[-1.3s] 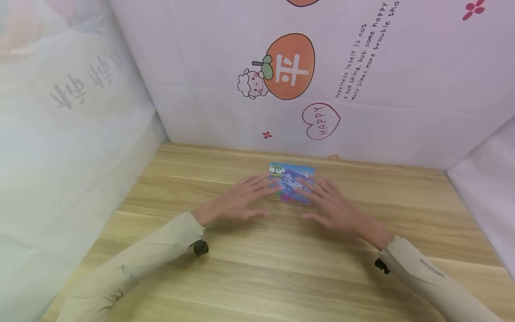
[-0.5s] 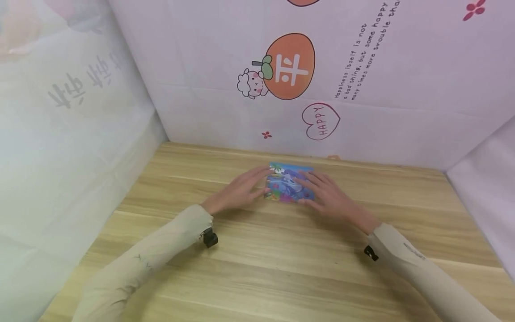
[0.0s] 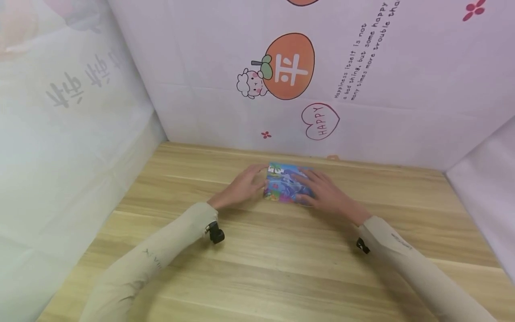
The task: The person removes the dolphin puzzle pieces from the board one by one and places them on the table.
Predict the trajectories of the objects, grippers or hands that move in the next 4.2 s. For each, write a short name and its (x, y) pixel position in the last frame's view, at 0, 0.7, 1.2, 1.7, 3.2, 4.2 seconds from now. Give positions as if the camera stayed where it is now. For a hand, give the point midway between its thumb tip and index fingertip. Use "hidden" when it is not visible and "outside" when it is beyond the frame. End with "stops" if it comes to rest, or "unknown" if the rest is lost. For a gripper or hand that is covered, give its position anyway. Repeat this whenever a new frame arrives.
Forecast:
left hand: (274, 172) (271, 171) (273, 173) (276, 180) (276, 186) (276, 187)
right hand: (300, 186) (295, 182) (288, 178) (285, 181) (282, 179) (281, 180)

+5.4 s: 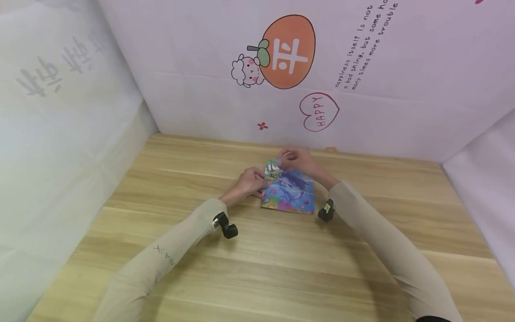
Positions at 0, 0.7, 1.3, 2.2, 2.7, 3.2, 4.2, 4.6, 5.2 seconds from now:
palm tree puzzle piece: (274, 167) (297, 168) (321, 168) (330, 178) stops
right hand: (284, 162) (306, 161) (331, 163) (340, 174) (340, 177) (339, 172) (293, 169) (284, 174) (283, 175)

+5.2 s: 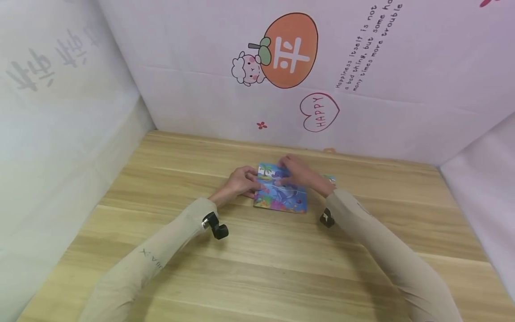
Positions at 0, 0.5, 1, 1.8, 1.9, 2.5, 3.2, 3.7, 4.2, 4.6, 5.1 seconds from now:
purple dolphin head puzzle piece: (282, 173) (281, 171) (282, 171) (283, 170) (283, 170) (286, 159) (308, 163) (331, 171) (348, 182) (352, 185) (350, 186)
right hand: (282, 175) (280, 172) (281, 173) (286, 174) (286, 174) (292, 161) (316, 156) (336, 163) (349, 173) (350, 179) (348, 179)

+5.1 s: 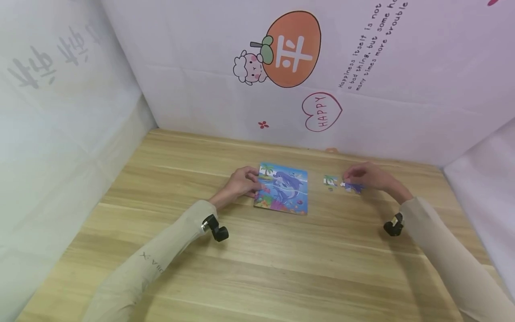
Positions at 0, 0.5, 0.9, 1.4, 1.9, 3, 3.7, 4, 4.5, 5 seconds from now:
right hand: (350, 180) (349, 180) (350, 177) (333, 164) (303, 174) (302, 177) (303, 180) (303, 182) (302, 180) (303, 176)

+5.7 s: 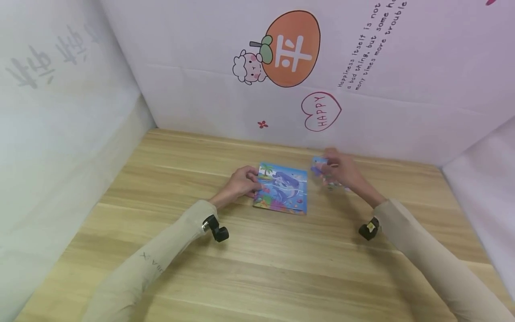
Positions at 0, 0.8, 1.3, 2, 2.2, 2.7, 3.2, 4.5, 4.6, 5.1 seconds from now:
blue sky corner puzzle piece: (319, 165) (343, 170) (364, 176) (374, 188) stops
right hand: (323, 165) (353, 168) (372, 174) (385, 187) (384, 187) (384, 187) (366, 171) (275, 182) stops

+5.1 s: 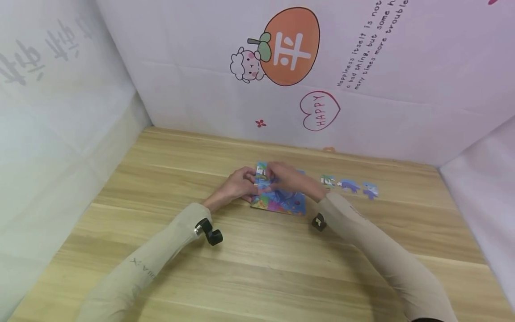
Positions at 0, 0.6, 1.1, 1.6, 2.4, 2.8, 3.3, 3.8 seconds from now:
light blue water puzzle piece: (263, 183) (262, 183) (263, 183) (264, 182) (300, 172) (321, 182) (331, 203) (329, 204)
right hand: (270, 185) (270, 185) (272, 184) (274, 182) (310, 170) (333, 179) (343, 199) (339, 201)

